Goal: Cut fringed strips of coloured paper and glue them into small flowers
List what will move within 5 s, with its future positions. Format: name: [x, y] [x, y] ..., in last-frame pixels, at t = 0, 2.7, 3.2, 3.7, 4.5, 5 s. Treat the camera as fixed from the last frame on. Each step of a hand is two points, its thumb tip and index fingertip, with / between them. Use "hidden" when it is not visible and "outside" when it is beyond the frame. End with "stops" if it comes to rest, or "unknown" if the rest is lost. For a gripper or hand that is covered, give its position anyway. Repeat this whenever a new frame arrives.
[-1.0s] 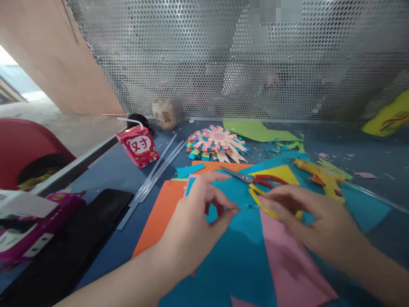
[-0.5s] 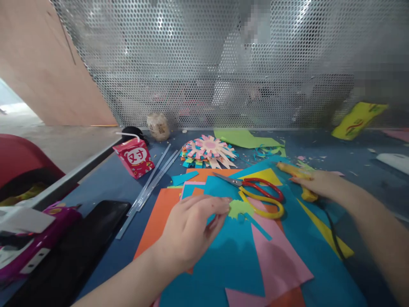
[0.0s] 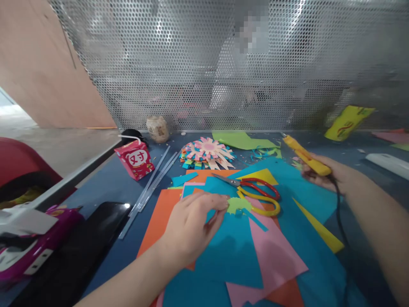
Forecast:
green serrated paper disc with blue centre and loops: [238, 206] [225, 197] [227, 197] [231, 200] [234, 202] [239, 203]
yellow hot glue gun: [311, 161] hidden [285, 178] [290, 171] [295, 175] [287, 176]
left hand: [222, 207]/[229, 208] [214, 205]/[219, 217] [216, 208]/[220, 214] [218, 209]/[221, 213] [217, 208]/[223, 214] [220, 209]/[225, 208]

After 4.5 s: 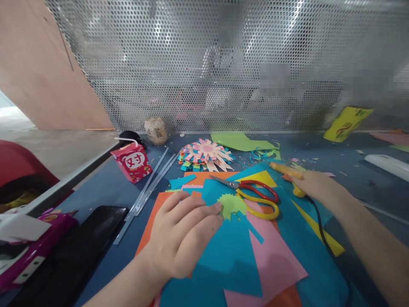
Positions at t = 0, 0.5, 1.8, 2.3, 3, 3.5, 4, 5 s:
green serrated paper disc with blue centre and loops: [231, 206] [236, 207] [255, 210] [253, 212] [251, 220] [250, 220] [248, 220] [249, 215]
left hand: [214, 213]/[219, 219] [217, 213]/[221, 213] [243, 238]/[230, 197] [242, 239]/[229, 194] [248, 237]/[232, 198] [248, 230]/[230, 197] [250, 230]/[230, 199] [243, 220]/[232, 198]
right hand: [288, 176]/[293, 177] [245, 212]/[241, 200] unknown

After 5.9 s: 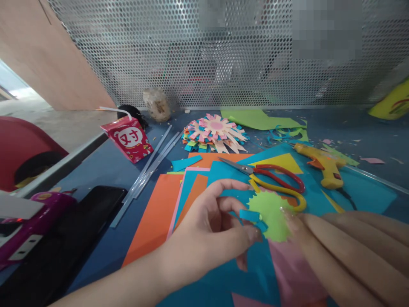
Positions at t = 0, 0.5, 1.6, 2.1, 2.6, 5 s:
green serrated paper disc with blue centre and loops: [272, 214] [270, 218] [270, 223] [269, 224] [278, 192] [261, 219]
left hand: [262, 231]/[250, 191] [262, 235]/[252, 195] [262, 238]/[254, 198] [264, 239]/[254, 199] [250, 204]/[250, 196] [259, 240]/[246, 198]
right hand: [316, 268]/[275, 238] [307, 272]/[275, 244] [312, 297]/[273, 247] [313, 304]/[272, 247] [289, 202]/[288, 207] [316, 266]/[270, 238]

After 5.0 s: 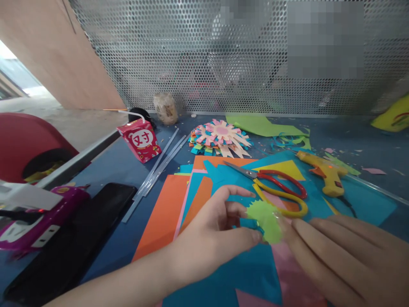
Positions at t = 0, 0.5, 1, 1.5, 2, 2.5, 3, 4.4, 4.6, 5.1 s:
green serrated paper disc with blue centre and loops: [266, 220] [265, 220] [266, 217] [270, 213] [271, 201] [262, 206] [259, 213] [253, 233] stops
left hand: [264, 238]/[252, 199] [262, 237]/[252, 199] [264, 234]/[252, 198] [274, 233]/[255, 193] [258, 211]/[240, 188] [261, 215]/[240, 188] [255, 206]/[236, 183] [216, 182]/[215, 169] [214, 179]/[214, 169] [222, 187]/[223, 177]

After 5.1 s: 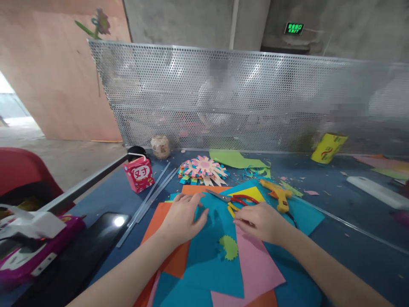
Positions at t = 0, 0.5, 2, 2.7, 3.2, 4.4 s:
scissors with red and yellow handles: [236, 201] [239, 207] [279, 185] [269, 192] [260, 197] [253, 215]
light green paper sheet: [233, 159] [233, 159] [236, 156] [233, 132] [242, 144] [207, 172]
left hand: [204, 210]/[206, 202] [201, 208]/[206, 202] [235, 164]/[234, 159] [223, 127]/[221, 130] [223, 138]/[217, 143] [208, 181]/[216, 199]
right hand: [236, 219]/[241, 227] [243, 208]/[244, 204] [281, 166]/[274, 182] [268, 169]/[257, 192] [266, 175]/[248, 194] [253, 194]/[242, 221]

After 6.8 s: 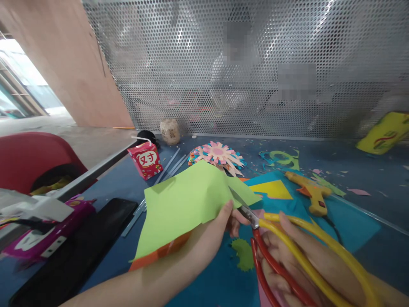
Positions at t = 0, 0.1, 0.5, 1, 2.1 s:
scissors with red and yellow handles: [279, 247] [279, 247] [280, 242] [281, 240] [283, 234]
light green paper sheet: [192, 200] [192, 200] [193, 200] [195, 203] [200, 212]
left hand: [235, 197]/[246, 226] [233, 197]/[245, 225] [236, 203]/[247, 231] [237, 207]/[250, 241] [249, 219]/[259, 265]
right hand: [272, 214]/[266, 248] [272, 215]/[270, 260] [271, 212]/[262, 252] [271, 209]/[266, 258] [277, 207]/[278, 260]

